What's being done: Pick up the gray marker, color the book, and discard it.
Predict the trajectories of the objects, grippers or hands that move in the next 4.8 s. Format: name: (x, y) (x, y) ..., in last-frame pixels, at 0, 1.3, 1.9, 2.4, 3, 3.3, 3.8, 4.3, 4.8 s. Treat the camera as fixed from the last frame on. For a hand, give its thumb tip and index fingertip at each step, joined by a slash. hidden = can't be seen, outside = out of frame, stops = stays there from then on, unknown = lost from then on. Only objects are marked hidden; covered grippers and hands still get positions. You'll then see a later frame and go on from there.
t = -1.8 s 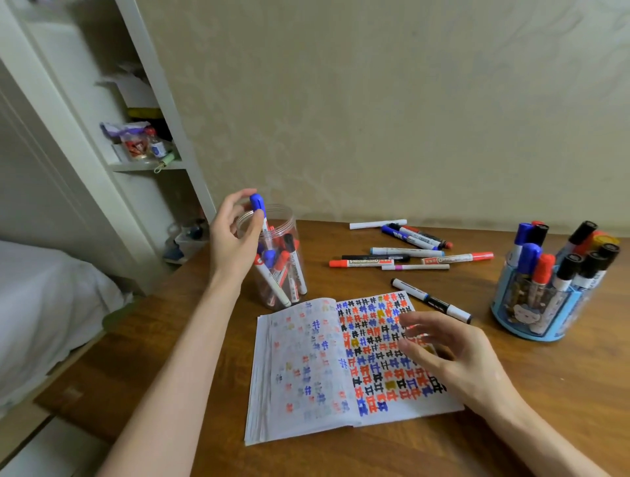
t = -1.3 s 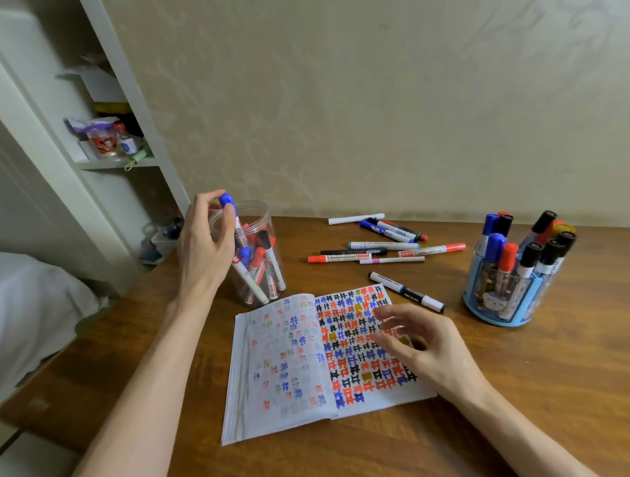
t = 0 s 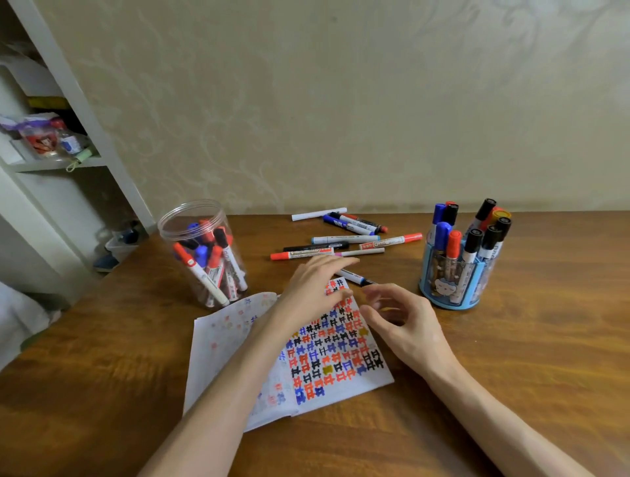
gray marker with black band: (362, 282) (375, 309) (387, 307) (371, 339) (370, 341) (369, 342) (368, 341) (374, 320) (368, 326)
left hand: (351, 290)/(358, 253) (346, 331)/(348, 319) (311, 318)/(315, 318) (318, 330)/(320, 318) (318, 331)/(320, 320) (317, 332)/(319, 320) (316, 330)/(322, 315) (324, 338)/(322, 324) (322, 335)/(329, 318)
right hand: (364, 307)/(362, 290) (350, 311)/(352, 327) (355, 312)/(357, 329) (336, 360)/(339, 367) (337, 358)/(341, 365) (336, 361)/(340, 366) (335, 362)/(340, 370) (352, 326)/(353, 321) (354, 328)/(343, 326)

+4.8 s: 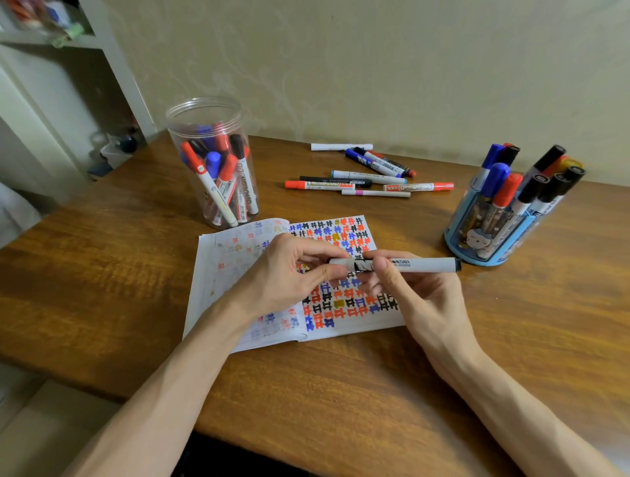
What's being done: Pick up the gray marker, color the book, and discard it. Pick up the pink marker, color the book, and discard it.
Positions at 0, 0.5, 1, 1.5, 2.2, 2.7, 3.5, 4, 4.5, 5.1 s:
gray marker with black band: (396, 265) (376, 258) (237, 255) outside hidden hidden hidden hidden hidden hidden
thin white marker with pink band: (376, 193) (376, 193) (376, 193) (376, 193) (376, 193) (376, 193) (371, 206) (426, 241) (438, 241) (383, 288)
left hand: (342, 268)/(351, 251) (332, 259)/(336, 249) (215, 242)/(222, 230) outside (71, 324)/(75, 301) (335, 226)/(339, 207) (358, 200)/(362, 189) (387, 251)/(392, 237) (339, 246)/(345, 257) (339, 258)/(342, 251)
right hand: (382, 263)/(369, 260) (379, 261)/(377, 244) (290, 280)/(286, 262) (189, 315)/(151, 315) (230, 290)/(200, 289) (381, 266)/(367, 255) (406, 257)/(397, 239) (410, 230)/(397, 245) (407, 240)/(398, 249) (349, 306)/(350, 311)

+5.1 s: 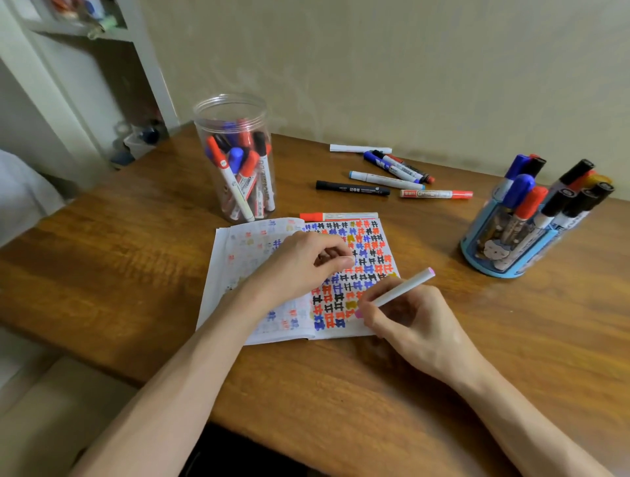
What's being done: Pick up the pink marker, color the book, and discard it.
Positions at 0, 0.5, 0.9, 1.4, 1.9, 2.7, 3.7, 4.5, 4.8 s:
thin white marker with pink band: (396, 292) (394, 293) (394, 294) (418, 273) (430, 260) (426, 259) (48, 313) hidden hidden
left hand: (354, 259)/(357, 253) (355, 254)/(358, 246) (356, 253)/(359, 246) (356, 256)/(363, 242) (362, 261)/(370, 250) (368, 259)/(373, 250) (18, 278)/(24, 254) (51, 310)/(61, 291) (233, 258)/(242, 248)
right hand: (361, 308)/(362, 313) (359, 311)/(362, 314) (357, 310)/(361, 316) (380, 285)/(381, 286) (407, 257)/(401, 258) (404, 260)/(394, 253) (238, 289)/(227, 280) (217, 289)/(206, 284) (317, 271)/(305, 266)

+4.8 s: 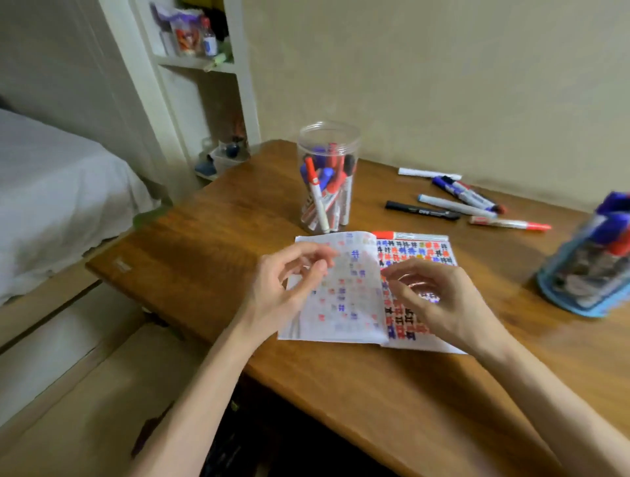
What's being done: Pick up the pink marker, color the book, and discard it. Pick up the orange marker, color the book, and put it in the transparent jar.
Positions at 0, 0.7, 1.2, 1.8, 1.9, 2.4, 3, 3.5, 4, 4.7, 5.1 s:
orange-capped white marker: (411, 236) (417, 230) (500, 276) (511, 273) (501, 280) (497, 287) (470, 309) (468, 310) (467, 311) (477, 307) (513, 286)
left hand: (324, 263)/(332, 256) (404, 232)/(401, 223) (455, 289)/(459, 286) (456, 288)/(466, 291) (462, 293)/(467, 288) (424, 268)/(426, 269) (420, 273)/(423, 259) (420, 275)/(424, 260) (421, 276)/(421, 259) (417, 276)/(425, 259) (424, 292)/(432, 274)
right hand: (393, 284)/(383, 278) (470, 283)/(464, 275) (488, 264)/(477, 282) (496, 265)/(480, 279) (489, 266)/(474, 287) (472, 281)/(465, 300) (439, 309)/(439, 307) (437, 311)/(436, 309) (436, 310)/(436, 310) (444, 307)/(446, 306) (490, 278)/(486, 282)

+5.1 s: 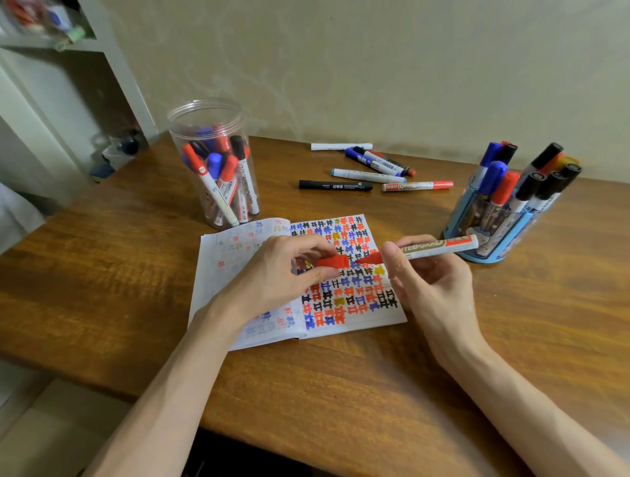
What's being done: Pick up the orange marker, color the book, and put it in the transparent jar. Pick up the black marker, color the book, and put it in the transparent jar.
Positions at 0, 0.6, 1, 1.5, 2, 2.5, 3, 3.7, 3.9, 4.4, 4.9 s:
orange-capped white marker: (415, 251) (388, 258) (390, 259) (346, 222) (240, 134) (172, 45) (224, 150) hidden hidden hidden hidden
all-black marker: (336, 185) (336, 185) (336, 185) (336, 185) (336, 185) (336, 185) (336, 185) (336, 185) (336, 185) (359, 212) (403, 244)
left hand: (337, 272)/(342, 252) (342, 269)/(352, 249) (347, 271)/(360, 252) (313, 222)/(315, 213) (225, 104)/(217, 84) (163, 22)/outside (189, 110)/(201, 109) (322, 190)/(329, 167) (319, 195)/(321, 168) (335, 212)/(343, 202) (370, 256)/(383, 243)
right hand: (391, 248)/(390, 252) (379, 259)/(367, 254) (376, 263)/(365, 255) (390, 244)/(387, 229) (328, 243)/(326, 221) (291, 237)/(289, 216) (301, 234)/(299, 216) (356, 236)/(352, 221) (389, 253)/(385, 236) (386, 241)/(386, 229) (387, 236)/(384, 257)

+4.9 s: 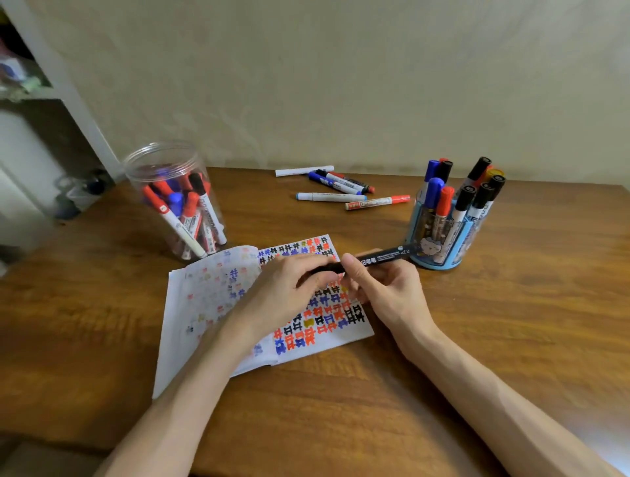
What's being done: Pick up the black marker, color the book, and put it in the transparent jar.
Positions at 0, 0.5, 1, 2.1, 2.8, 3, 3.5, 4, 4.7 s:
all-black marker: (362, 261) (388, 259) (362, 295) (358, 298) (358, 300) (358, 298) (367, 241) (343, 259) (342, 258)
left hand: (333, 275)/(344, 261) (294, 268)/(303, 272) (309, 284)/(316, 270) (308, 286)/(314, 271) (308, 286)/(315, 269) (308, 287)/(316, 268) (303, 277)/(308, 261) (305, 278)/(311, 262) (301, 273)/(311, 264)
right hand: (344, 256)/(344, 275) (357, 266)/(358, 271) (328, 307)/(330, 313) (325, 312)/(328, 317) (322, 313)/(327, 319) (325, 312)/(328, 316) (336, 246)/(334, 249) (321, 265)/(320, 260) (339, 251)/(333, 284)

